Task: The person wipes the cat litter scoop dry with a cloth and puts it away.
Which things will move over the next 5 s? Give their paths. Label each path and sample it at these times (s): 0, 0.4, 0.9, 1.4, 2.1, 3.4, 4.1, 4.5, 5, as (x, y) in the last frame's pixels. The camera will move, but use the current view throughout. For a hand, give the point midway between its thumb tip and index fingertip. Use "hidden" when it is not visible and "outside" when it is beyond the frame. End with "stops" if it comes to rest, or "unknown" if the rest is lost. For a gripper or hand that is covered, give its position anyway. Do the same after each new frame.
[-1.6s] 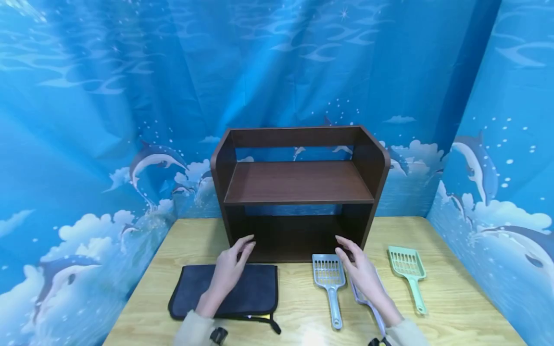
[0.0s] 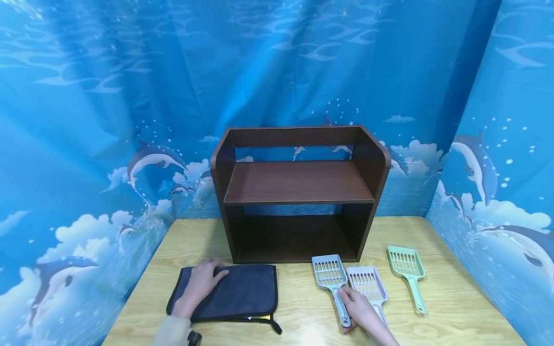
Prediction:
dark navy zippered cloth pouch: (225, 292) (228, 291) (233, 285) (241, 274) (245, 281) (265, 270) stops
light blue litter scoop: (332, 281) (333, 279) (333, 280) (331, 276) (321, 273) (301, 268) (301, 268) (303, 266) (308, 261)
left hand: (225, 270) (224, 269) (223, 257) (230, 252) (234, 249) (305, 256) (298, 255) (292, 243) (289, 241)
right hand: (338, 293) (339, 291) (339, 291) (340, 285) (330, 281) (305, 278) (305, 279) (306, 279) (315, 273)

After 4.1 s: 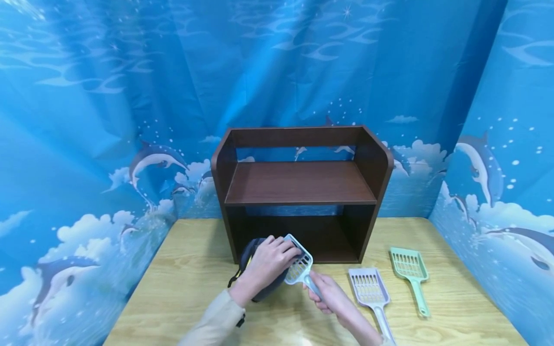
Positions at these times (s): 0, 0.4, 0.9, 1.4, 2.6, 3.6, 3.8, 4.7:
dark navy zippered cloth pouch: (261, 270) (263, 269) (265, 270) (266, 268) (280, 265) (282, 269) (273, 266) (269, 276)
light blue litter scoop: (302, 269) (304, 268) (310, 263) (307, 265) (311, 259) stops
left hand: (299, 256) (293, 244) (291, 242) (292, 239) (315, 257) (309, 263) (302, 257) (278, 239)
right hand: (306, 281) (307, 280) (316, 274) (313, 277) (316, 268) (319, 266) (319, 268) (320, 272)

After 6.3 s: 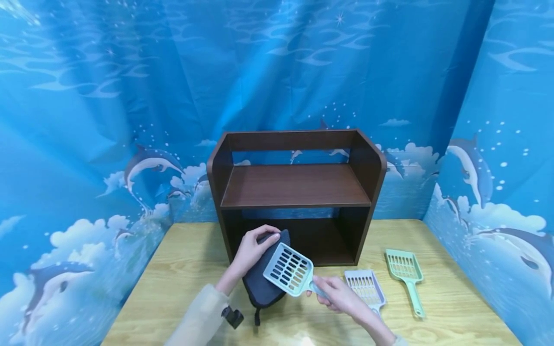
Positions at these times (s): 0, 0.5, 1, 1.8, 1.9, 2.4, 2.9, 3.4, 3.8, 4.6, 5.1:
dark navy zippered cloth pouch: (263, 273) (261, 275) (266, 274) (277, 276) (277, 276) (262, 272) (272, 278) (280, 270) (291, 274) (289, 273) (294, 286)
light blue litter scoop: (299, 277) (297, 284) (293, 290) (290, 292) (290, 292) (301, 280) (309, 270) (312, 257) (306, 256) (306, 258) (306, 252)
left hand: (280, 235) (295, 253) (301, 261) (308, 270) (309, 270) (288, 242) (280, 237) (276, 232) (280, 238) (279, 236) (282, 247)
right hand: (310, 287) (309, 289) (305, 291) (305, 295) (305, 295) (314, 285) (319, 279) (318, 271) (307, 270) (307, 275) (309, 268)

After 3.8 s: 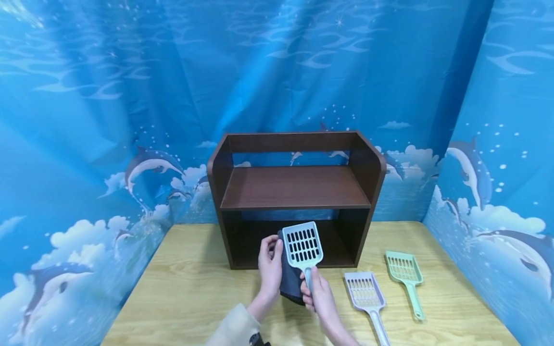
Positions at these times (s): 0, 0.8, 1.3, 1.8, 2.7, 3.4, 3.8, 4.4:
dark navy zippered cloth pouch: (291, 275) (289, 275) (293, 287) (275, 278) (263, 281) (253, 283) (250, 286) (246, 288)
light blue litter scoop: (306, 258) (306, 259) (306, 254) (302, 263) (304, 267) (310, 248) (301, 217) (268, 180)
left hand: (280, 239) (279, 237) (282, 249) (273, 237) (275, 243) (263, 247) (260, 250) (256, 252)
right hand: (307, 272) (307, 276) (309, 270) (309, 279) (315, 280) (321, 260) (310, 229) (269, 193)

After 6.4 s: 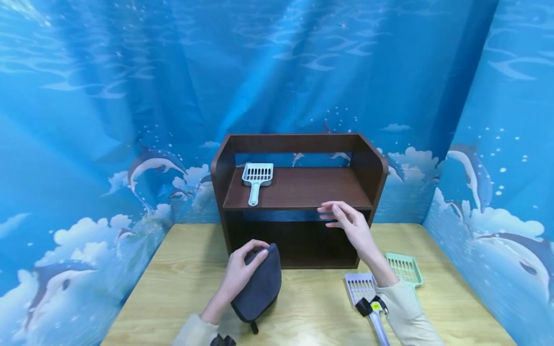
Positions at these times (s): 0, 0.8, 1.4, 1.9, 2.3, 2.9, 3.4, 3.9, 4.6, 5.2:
dark navy zippered cloth pouch: (259, 285) (262, 288) (265, 289) (266, 290) (263, 289) (261, 290) (256, 286) (257, 255) (271, 261) (267, 258)
lavender litter scoop: (367, 300) (367, 300) (367, 300) (369, 293) (364, 288) (343, 265) (321, 260) (308, 264) stops
left hand: (268, 249) (272, 252) (273, 254) (274, 255) (272, 255) (269, 255) (265, 249) (265, 227) (303, 264) (290, 245)
right hand: (327, 206) (378, 257) (385, 306) (381, 313) (375, 306) (349, 281) (325, 273) (311, 276) (305, 276) (305, 275)

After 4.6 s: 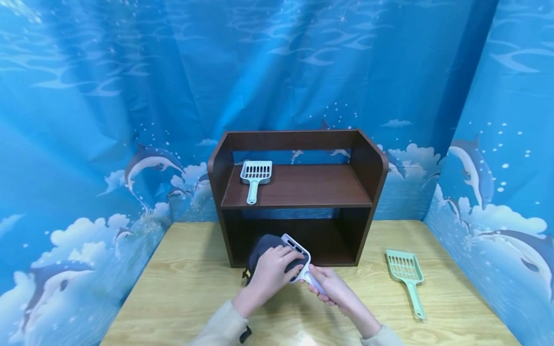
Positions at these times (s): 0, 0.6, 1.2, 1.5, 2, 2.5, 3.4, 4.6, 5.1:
dark navy zippered cloth pouch: (270, 259) (266, 257) (276, 253) (272, 248) (275, 253) (263, 251) (266, 261) (276, 269) (271, 270)
lavender litter scoop: (300, 268) (299, 268) (308, 260) (308, 260) (307, 260) (307, 260) (301, 267) (307, 257) (298, 267)
left hand: (303, 262) (289, 244) (304, 263) (296, 262) (299, 265) (285, 246) (284, 234) (279, 231) (278, 229)
right hand: (305, 274) (305, 274) (312, 267) (313, 265) (312, 264) (313, 266) (310, 273) (315, 267) (308, 275)

